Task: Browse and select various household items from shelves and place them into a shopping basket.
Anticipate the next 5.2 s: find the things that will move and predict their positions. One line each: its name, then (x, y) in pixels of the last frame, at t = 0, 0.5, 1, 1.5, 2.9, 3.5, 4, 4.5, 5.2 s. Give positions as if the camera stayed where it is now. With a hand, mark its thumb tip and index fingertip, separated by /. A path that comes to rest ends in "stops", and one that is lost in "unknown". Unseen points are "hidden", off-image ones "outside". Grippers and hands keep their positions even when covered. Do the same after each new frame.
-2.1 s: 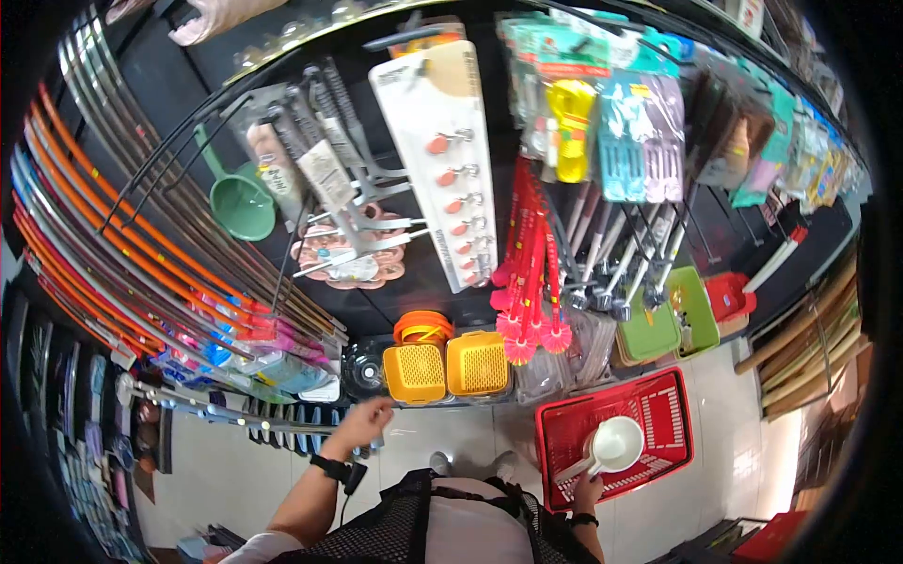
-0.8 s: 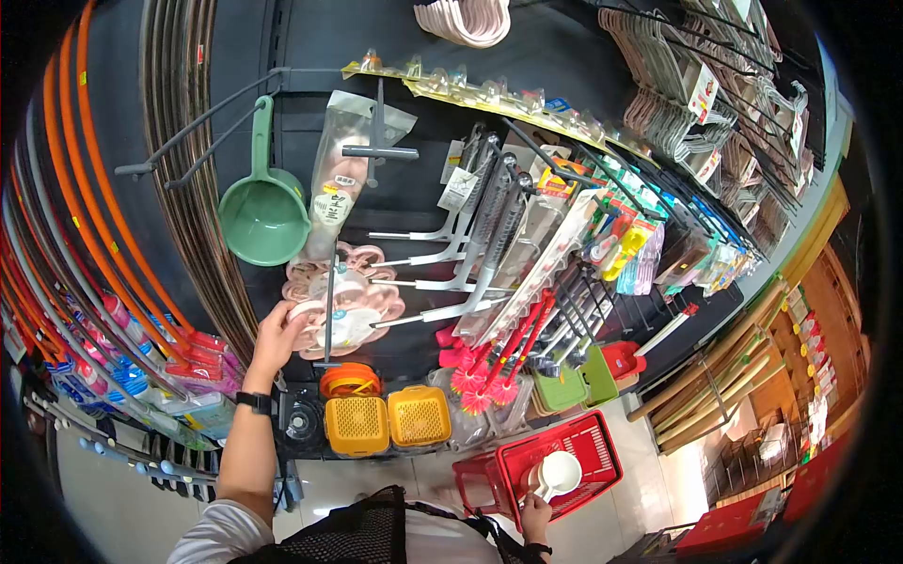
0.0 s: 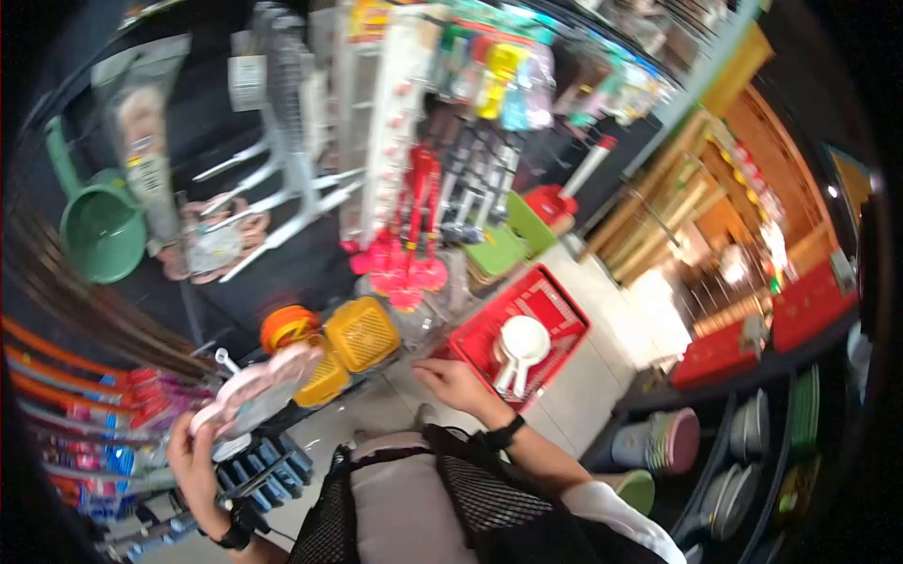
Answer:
pink flower-shaped clip hanger: (260, 391) (402, 366) (524, 294) (528, 292) (509, 324) stops
white plastic water ladle: (525, 343) (525, 343) (525, 343) (525, 343) (542, 328) (546, 348) (352, 447) (242, 485) (129, 409)
left hand: (206, 427)/(202, 418) (361, 386)/(355, 377) (516, 295)/(512, 290) (521, 295)/(517, 293) (442, 399)/(436, 399) (417, 404)/(409, 389) (317, 477)/(306, 443) (227, 527)/(224, 509) (149, 471)/(133, 448)
right hand: (420, 375)/(417, 365) (450, 363)/(455, 329) (568, 290)/(571, 278) (579, 340)/(575, 339) (538, 350)/(541, 353) (555, 399)/(553, 397) (431, 469)/(413, 443) (310, 528)/(277, 511) (424, 420)/(419, 409)

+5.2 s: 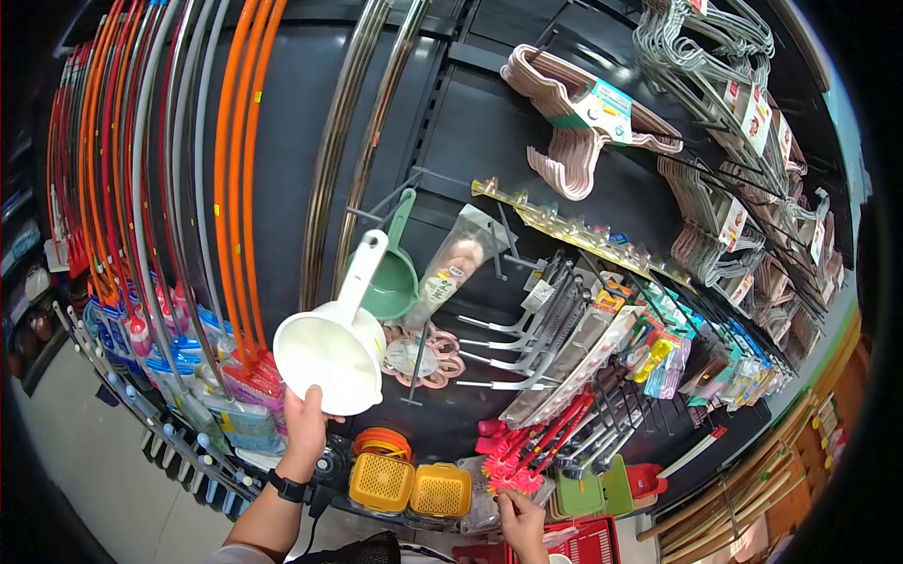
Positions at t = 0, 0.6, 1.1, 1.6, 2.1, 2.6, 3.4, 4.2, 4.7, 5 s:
white plastic water ladle: (332, 355) (354, 318) (368, 292) (364, 282) (372, 280) stops
white plastic water ladle: (554, 559) (554, 559) (554, 559) (554, 559) (554, 559) (564, 546) (580, 538) (562, 515) (438, 501) (365, 481)
left hand: (316, 387)/(315, 370) (344, 347)/(343, 333) (363, 317)/(363, 311) (363, 303)/(364, 302) (374, 351)/(366, 348) (409, 519)/(407, 510) (431, 536)/(433, 530) (507, 496)/(503, 489) (401, 491)/(400, 481) (328, 482)/(328, 461)
right hand: (502, 496)/(499, 493) (495, 504)/(494, 501) (485, 520)/(486, 519) (487, 528)/(486, 527) (530, 529)/(527, 532) (546, 555)/(546, 563) (563, 552)/(560, 556) (595, 548)/(594, 543) (500, 503)/(496, 485) (421, 457)/(425, 419)

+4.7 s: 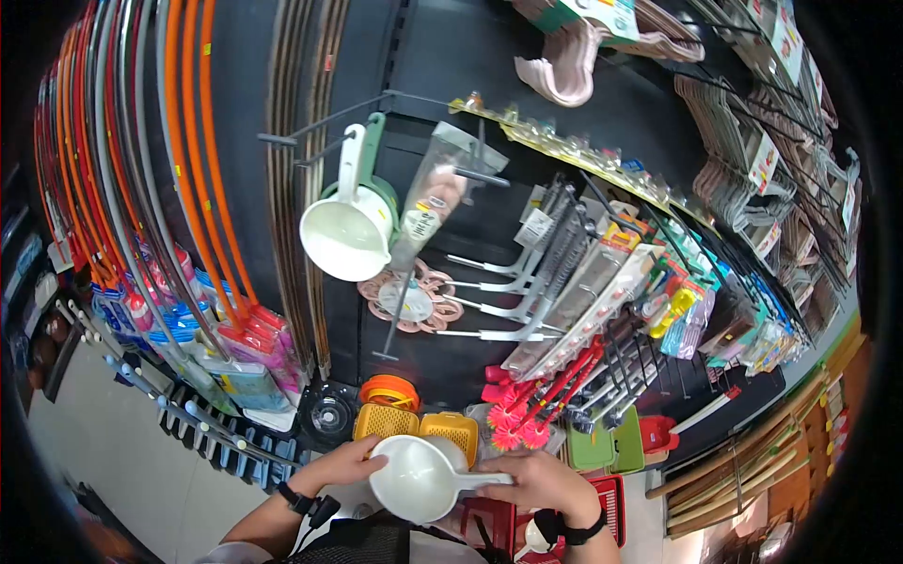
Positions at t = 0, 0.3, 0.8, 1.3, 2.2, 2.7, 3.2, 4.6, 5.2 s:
white plastic water ladle: (419, 478) (335, 456) (281, 350) (285, 300) (329, 270) (322, 253) stops
cream plastic water ladle: (536, 536) (536, 536) (536, 536) (536, 536) (536, 536) (536, 536) (536, 536) (605, 504) (432, 498)
left hand: (381, 464)/(383, 450) (302, 453)/(303, 429) (262, 371)/(260, 337) (272, 330)/(271, 300) (308, 287)/(306, 271) (311, 273)/(314, 268) (338, 331)/(327, 326) (492, 501)/(488, 486) (404, 489)/(407, 467)
right hand: (481, 491)/(480, 468) (382, 439)/(390, 392) (280, 295)/(293, 274) (280, 242)/(292, 227) (376, 312)/(380, 298) (543, 483)/(537, 483) (548, 534)/(543, 541) (617, 534)/(616, 530) (508, 523)/(506, 505)

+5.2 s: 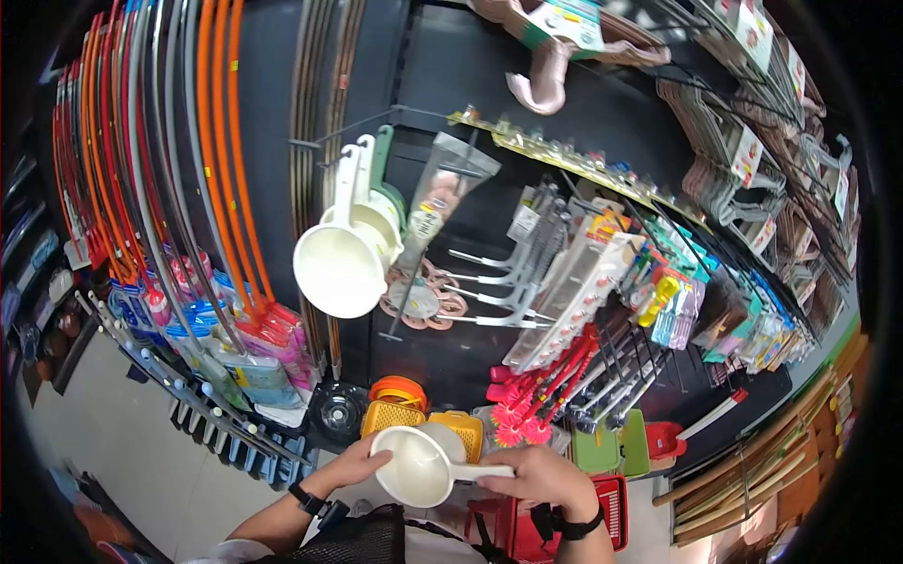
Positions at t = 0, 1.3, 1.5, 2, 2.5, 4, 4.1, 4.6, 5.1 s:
cream plastic water ladle: (420, 464) (295, 293) (300, 284) (314, 278) (318, 267) stops
left hand: (396, 458)/(401, 438) (274, 323)/(278, 300) (282, 314)/(286, 295) (283, 294)/(293, 286) (293, 279)/(303, 272) (387, 448)/(382, 432) (404, 459)/(402, 443) (435, 488)/(431, 472) (424, 507)/(419, 492)
right hand: (486, 485)/(486, 468) (283, 209)/(300, 227) (289, 209)/(305, 224) (347, 247)/(360, 235) (360, 232)/(369, 230) (512, 466)/(510, 462) (521, 476)/(520, 473) (571, 484)/(575, 477) (575, 477)/(577, 471)

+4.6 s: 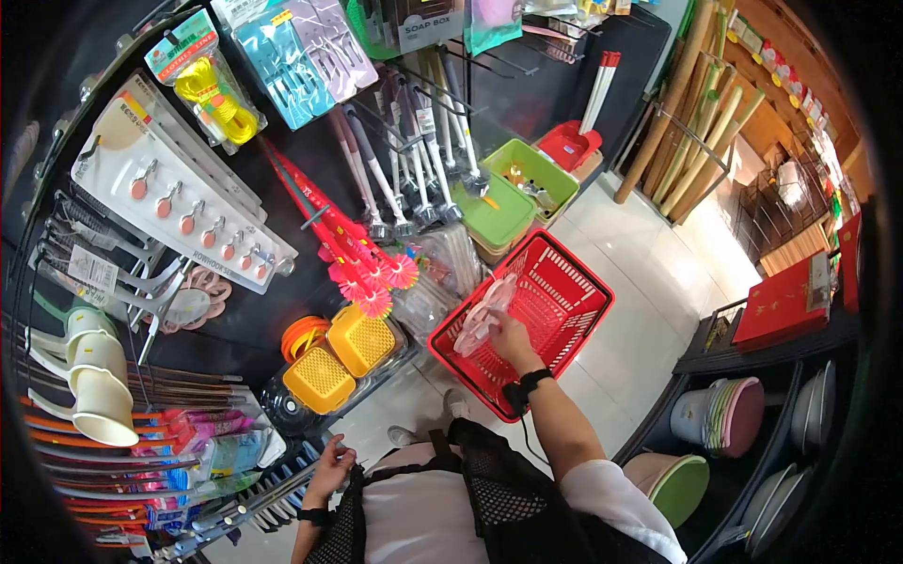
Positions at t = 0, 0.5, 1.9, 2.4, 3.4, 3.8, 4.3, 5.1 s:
pink flower-shaped clip hanger: (484, 314) (487, 326) (503, 347) (355, 425) (266, 474) (245, 450) (226, 424) (191, 323)
left hand: (353, 455)/(342, 437) (366, 474)/(355, 459) (405, 424)/(392, 387) (326, 484)/(319, 465) (235, 529)/(222, 511) (205, 494)/(197, 473) (179, 455)/(174, 437) (197, 424)/(177, 415)
right hand: (491, 326)/(490, 312) (496, 306)/(492, 295) (543, 351)/(540, 340) (324, 481)/(305, 467) (210, 503)/(214, 496) (172, 457)/(178, 451) (146, 419)/(151, 413) (127, 330)/(133, 325)

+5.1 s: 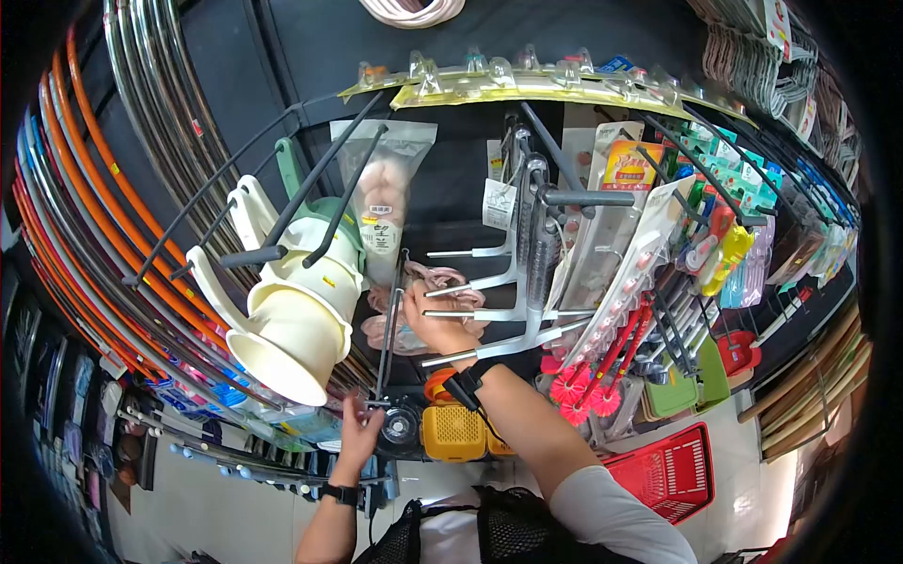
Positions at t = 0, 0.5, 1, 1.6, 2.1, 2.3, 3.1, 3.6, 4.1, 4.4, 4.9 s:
red brush with pink bristles: (588, 369) (588, 369) (588, 369) (588, 369) (588, 369) (588, 369) (598, 353) (604, 356) (620, 385) (641, 429) (701, 484)
left hand: (381, 416)/(356, 390) (385, 478)/(366, 459) (392, 494)/(380, 473) (442, 515)/(440, 494) (503, 526)/(499, 508) (537, 520)/(534, 504) (647, 377)/(634, 354) (638, 357)/(636, 350) (678, 416)/(671, 412) (712, 459)/(710, 451) (737, 500)/(741, 487)
right hand: (408, 297)/(416, 297) (409, 284)/(414, 281) (490, 428)/(489, 422) (562, 525)/(561, 522) (607, 527)/(604, 524) (620, 523)/(618, 521) (638, 543)/(634, 543) (631, 552)/(627, 551) (672, 542)/(667, 540) (707, 521)/(704, 517) (713, 505)/(718, 492)

